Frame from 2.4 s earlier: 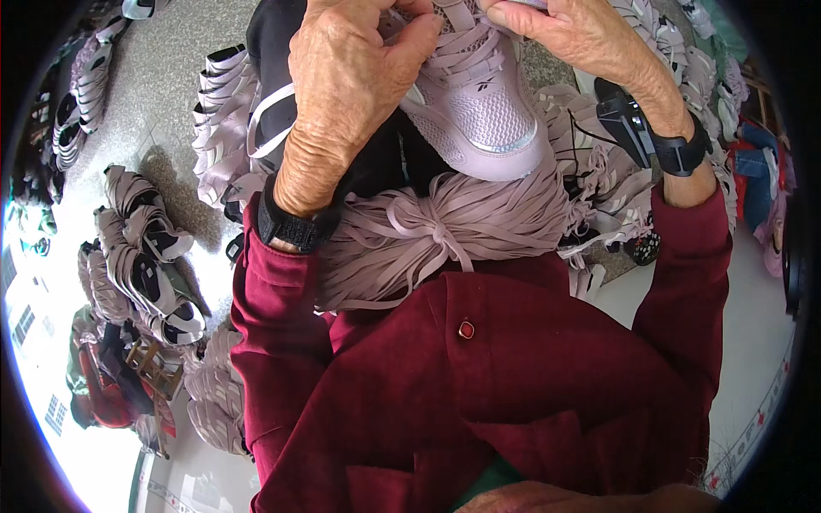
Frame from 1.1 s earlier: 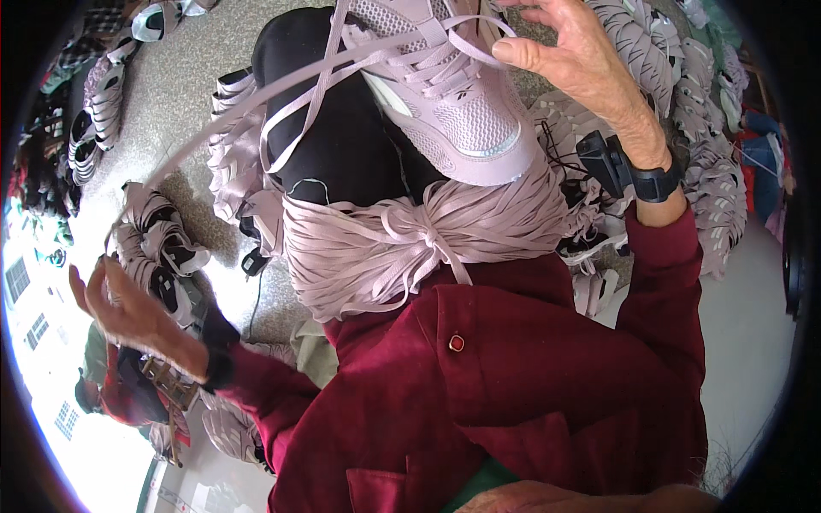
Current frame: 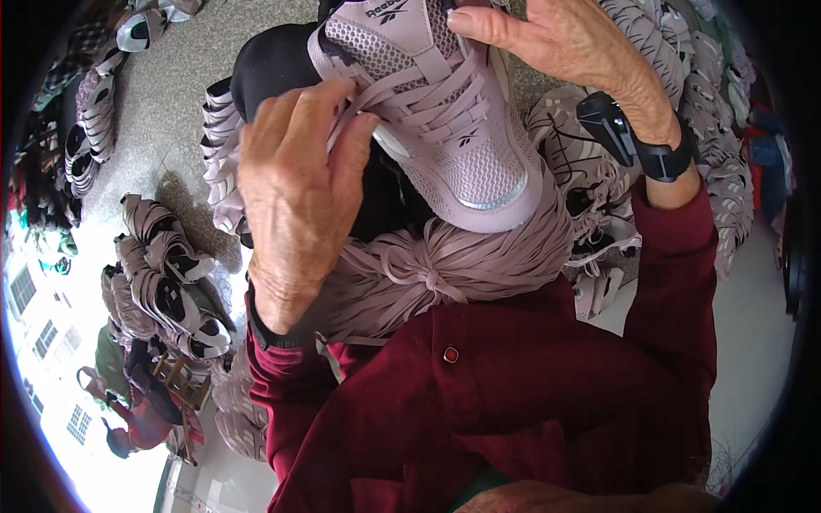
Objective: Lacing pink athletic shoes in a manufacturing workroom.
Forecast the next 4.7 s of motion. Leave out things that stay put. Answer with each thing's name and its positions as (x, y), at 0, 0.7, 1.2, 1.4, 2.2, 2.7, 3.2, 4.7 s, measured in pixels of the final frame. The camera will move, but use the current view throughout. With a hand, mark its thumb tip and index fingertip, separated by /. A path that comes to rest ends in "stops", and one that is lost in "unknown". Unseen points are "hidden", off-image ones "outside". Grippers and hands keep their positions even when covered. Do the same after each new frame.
pink flat shoelace: (404, 90) (399, 88) (396, 87) (398, 91) (403, 93) (403, 97) (395, 101) (366, 97)
left hand: (357, 121)/(342, 92) (372, 114)/(354, 98) (371, 107)/(371, 91) (366, 100)/(385, 91) (378, 88)/(412, 119) (375, 98)/(422, 129) (369, 74)/(373, 44) (301, 130)/(310, 114)
right hand: (450, 20)/outside (461, 70)/(464, 58) (455, 58)/(469, 55) (455, 52)/(466, 48) (454, 60)/(464, 52) (454, 53)/(465, 45) (444, 49)/(452, 42) (457, 26)/outside

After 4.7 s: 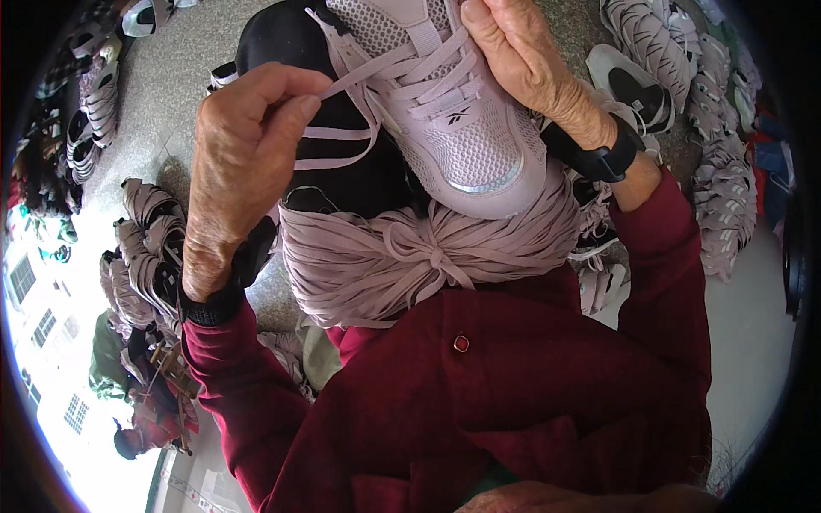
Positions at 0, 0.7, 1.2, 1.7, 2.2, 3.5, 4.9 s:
pink athletic shoe: (446, 96) (454, 79) (451, 78) (452, 84) (451, 83) (461, 93) (458, 88)
pink flat shoelace: (375, 71) (361, 71) (357, 70) (380, 52) (372, 55) (432, 51) (368, 60)
left hand: (307, 102)/(317, 86) (250, 174)/(256, 168) (216, 150)/(210, 141) (347, 86)/(326, 72) (336, 92)/(335, 93) (398, 57)/(392, 36) (338, 27)/(345, 6)
right hand: (470, 1)/outside (484, 1)/outside (489, 82)/(494, 33) (484, 83)/(490, 36) (481, 87)/(486, 39) (467, 89)/(489, 26) (464, 93)/(486, 30)

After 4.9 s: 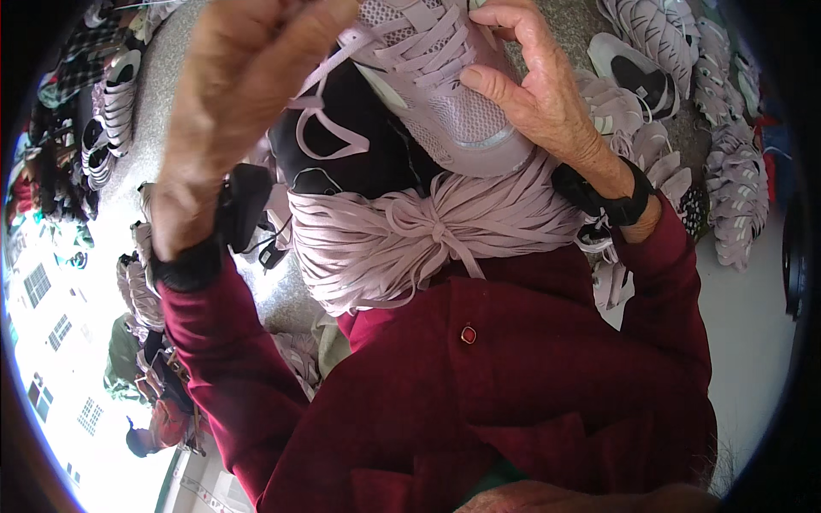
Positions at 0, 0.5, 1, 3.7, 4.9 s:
pink athletic shoe: (449, 71) (436, 76) (449, 68) (445, 49) (449, 70)
pink flat shoelace: (359, 46) (381, 43) (413, 38) (327, 66) (426, 46)
left hand: (329, 18)/(336, 2) outside (330, 41)/(326, 25) unknown
right hand: (455, 75)/(470, 15) outside outside (426, 7)/(430, 2) (434, 16)/(451, 21)

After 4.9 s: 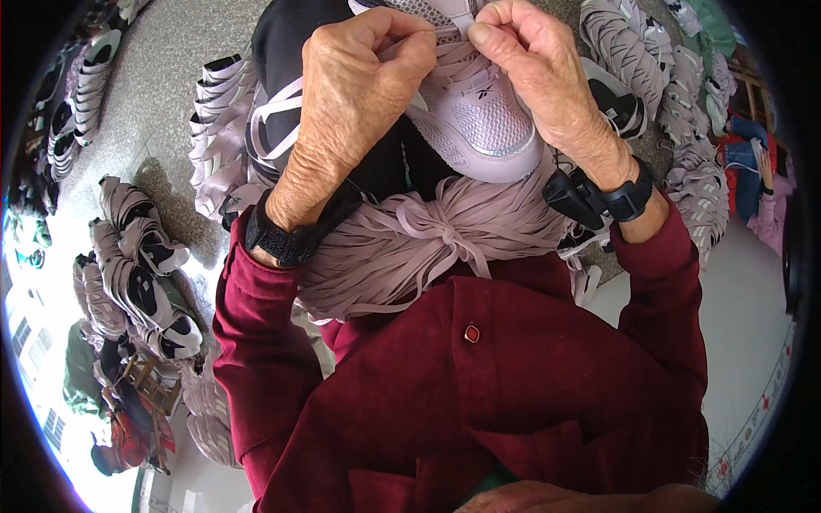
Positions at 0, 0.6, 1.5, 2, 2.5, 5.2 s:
pink flat shoelace: (446, 54) (451, 58) (454, 59) (454, 58) (455, 52) (426, 36)
left hand: (411, 38)/(406, 32) (414, 39)/(407, 30) (430, 35)/(431, 26) (448, 46)/(457, 44) (450, 41)/(452, 39) (338, 68)/(333, 58)
right hand: (465, 27)/(476, 35) (464, 27)/(475, 35) (463, 29)/(475, 38) (466, 49)/(475, 47) (474, 39)/(470, 27) (492, 12)/(500, 5)

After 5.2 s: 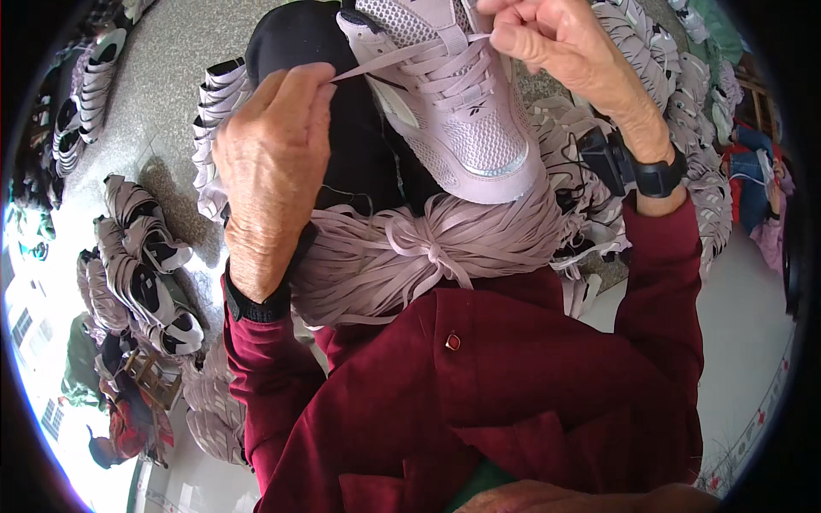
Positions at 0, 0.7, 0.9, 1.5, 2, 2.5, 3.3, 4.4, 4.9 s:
pink flat shoelace: (417, 51) (411, 48) (412, 50) (432, 43) (432, 39) (402, 49) (393, 48) (375, 58) (377, 65)
left hand: (329, 85)/(324, 76) (278, 118)/(276, 105) (282, 122)/(277, 113) (383, 65)/(372, 57) (351, 78)/(347, 82) (216, 163)/(222, 165) (182, 198)/(186, 199) (118, 266)/(117, 253) (126, 245)/(125, 237)
right hand: (485, 25)/(495, 17) outside (487, 5)/(491, 0) (496, 5)/(502, 4) (533, 9)/outside (489, 1)/(497, 4) (510, 5)/(510, 11) outside (409, 3)/(432, 16)

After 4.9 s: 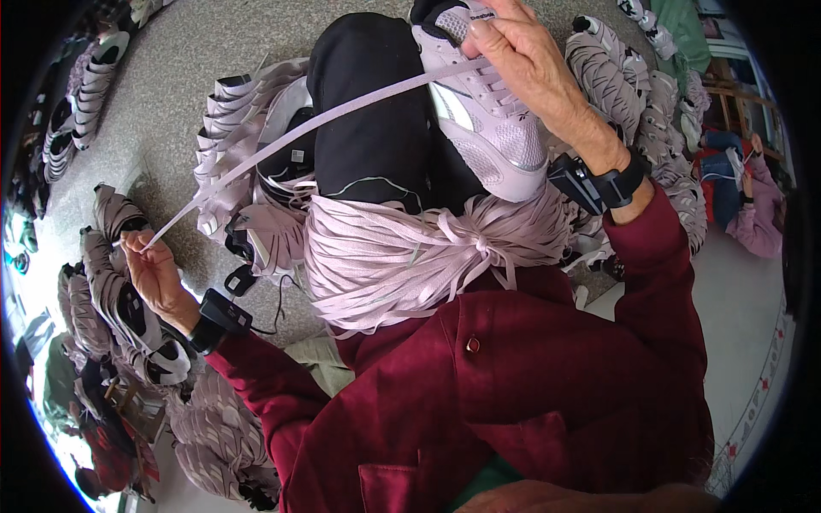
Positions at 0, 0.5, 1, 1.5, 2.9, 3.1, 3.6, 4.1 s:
pink athletic shoe: (485, 103) (501, 101) (501, 103) (501, 105) (499, 113) (497, 114) (505, 110) (501, 104)
pink flat shoelace: (391, 88) (461, 94) (471, 92) (474, 87) (466, 90) (467, 86) (476, 83) (494, 56)
left hand: (122, 248)/(123, 239) (433, 77)/(435, 72) (454, 81)/(447, 78) (452, 85)/(447, 84) (452, 71)/(464, 51) (453, 71)/(459, 51) (453, 72)/(457, 55) (435, 80)/(456, 59)
right hand: (465, 31)/(472, 44) (500, 96)/(499, 78) (482, 77)/(489, 67) (482, 79)/(489, 68) (478, 63)/(481, 52) (476, 62)/(477, 48) (477, 59)/(485, 56) (645, 19)/(638, 15)

